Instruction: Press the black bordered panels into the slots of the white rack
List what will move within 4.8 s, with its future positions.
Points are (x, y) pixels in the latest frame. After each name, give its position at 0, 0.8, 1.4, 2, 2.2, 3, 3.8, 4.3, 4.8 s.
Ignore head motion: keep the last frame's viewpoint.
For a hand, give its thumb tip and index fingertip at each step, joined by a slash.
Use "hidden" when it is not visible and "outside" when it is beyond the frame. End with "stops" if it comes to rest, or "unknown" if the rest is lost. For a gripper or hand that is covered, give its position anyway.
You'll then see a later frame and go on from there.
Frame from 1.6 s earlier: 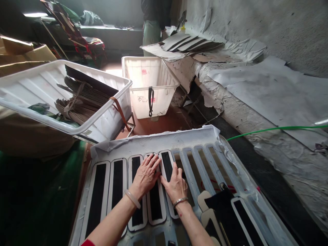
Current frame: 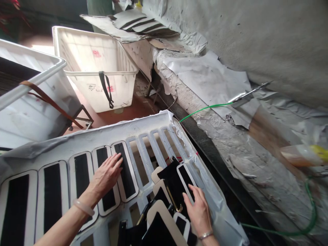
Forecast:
black panel with pale border: (189, 186) (206, 190) (158, 152) (151, 165) (144, 163) (138, 164) (139, 164) stops
left hand: (119, 168)/(123, 159) (127, 178)/(125, 158) (127, 182)/(125, 157) (131, 175)/(127, 158) (132, 174)/(128, 156) (129, 168)/(130, 154) (132, 165)/(131, 151) (133, 165)/(131, 150) (138, 169)/(140, 161)
right hand: (187, 192)/(188, 185) (204, 186)/(208, 179) (151, 151)/(168, 141) (145, 162)/(157, 152) (140, 160)/(150, 150) (136, 159)/(143, 150) (137, 157)/(143, 149) (158, 157)/(161, 147) (188, 182)/(189, 176)

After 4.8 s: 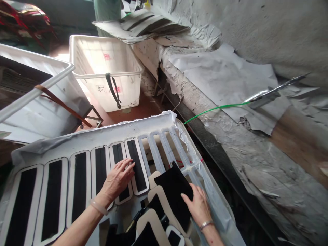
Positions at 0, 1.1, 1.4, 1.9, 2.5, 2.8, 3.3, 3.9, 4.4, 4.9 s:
black panel with pale border: (173, 189) (199, 179) (206, 190) (194, 184) (168, 146) (160, 153) (161, 158) (151, 158) stops
left hand: (132, 172)/(135, 164) (136, 179)/(136, 163) (136, 179)/(136, 163) (136, 178)/(136, 163) (136, 175)/(139, 161) (136, 175)/(140, 162) (142, 170)/(144, 158) (140, 164)/(143, 156) (141, 162)/(145, 152) (144, 163)/(146, 153)
right hand: (187, 192)/(189, 185) (203, 198)/(197, 181) (212, 189)/(207, 174) (191, 187)/(198, 174) (160, 153)/(173, 139) (155, 156)/(163, 144) (159, 163)/(164, 148) (148, 159)/(152, 146) (152, 159)/(150, 148) (151, 160)/(149, 148)

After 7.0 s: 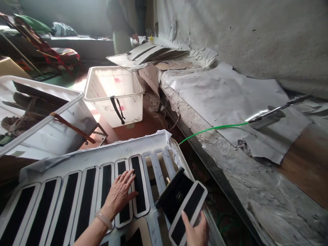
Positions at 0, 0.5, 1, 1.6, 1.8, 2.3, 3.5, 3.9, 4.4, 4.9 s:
black panel with pale border: hidden hidden hidden (156, 170) (153, 175) (152, 175) (151, 178) stops
left hand: (135, 191)/(135, 176) (137, 191)/(137, 170) (138, 191)/(141, 162) (137, 190)/(140, 162) (137, 190)/(140, 162) (139, 186)/(141, 162) (141, 180)/(145, 162) (145, 178)/(146, 162) (146, 180)/(146, 162) (154, 172)/(154, 158)

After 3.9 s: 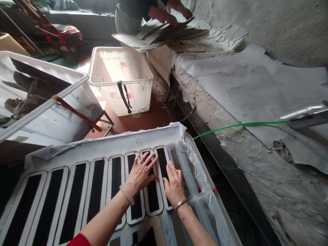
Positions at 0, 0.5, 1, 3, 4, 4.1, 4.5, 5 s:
black panel with pale border: hidden hidden hidden outside (224, 205) (231, 196) (210, 170) (199, 162)
left hand: (159, 176)/(159, 158) (159, 176)/(159, 158) (168, 168)/(168, 153) outside (172, 193)/(173, 171) (173, 190)/(176, 168) (169, 188)/(177, 170) (170, 182)/(175, 170)
right hand: (167, 177)/(167, 165) (165, 186)/(167, 173) (166, 193)/(168, 179) unknown

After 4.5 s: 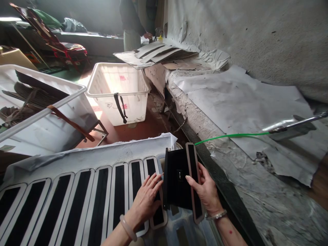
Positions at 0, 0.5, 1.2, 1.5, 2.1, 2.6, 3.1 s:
black panel with pale border: (195, 182) (184, 173) (169, 184) (169, 184) (170, 185) stops
left hand: (156, 202)/(164, 182) (157, 196)/(163, 182) (156, 181)/(160, 169) (156, 178)/(161, 167) (159, 179)/(162, 168) (160, 179)/(163, 168) (161, 178)/(164, 167)
right hand: (189, 174)/(196, 163) (180, 175)/(194, 163) (166, 181)/(175, 167) (165, 180)/(174, 167) (168, 180)/(173, 168) (173, 185)/(173, 172) (176, 204)/(175, 189)

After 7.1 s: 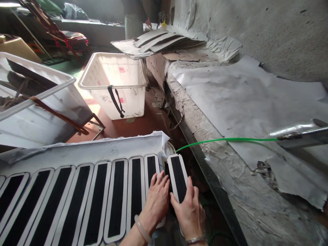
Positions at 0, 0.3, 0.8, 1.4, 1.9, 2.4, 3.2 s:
black panel with pale border: (180, 191) (174, 182) (171, 185) stops
left hand: (168, 190)/(173, 179) (155, 178)/(161, 168) (156, 170)/(160, 159) (157, 169)/(162, 160) (157, 170)/(162, 160) (159, 170)/(162, 159) (163, 173)/(164, 158)
right hand: (178, 191)/(189, 178) (171, 183)/(182, 169) (168, 185)/(179, 170) (162, 184)/(176, 170) (166, 183)/(175, 170) (167, 185)/(175, 170) (172, 196)/(177, 179)

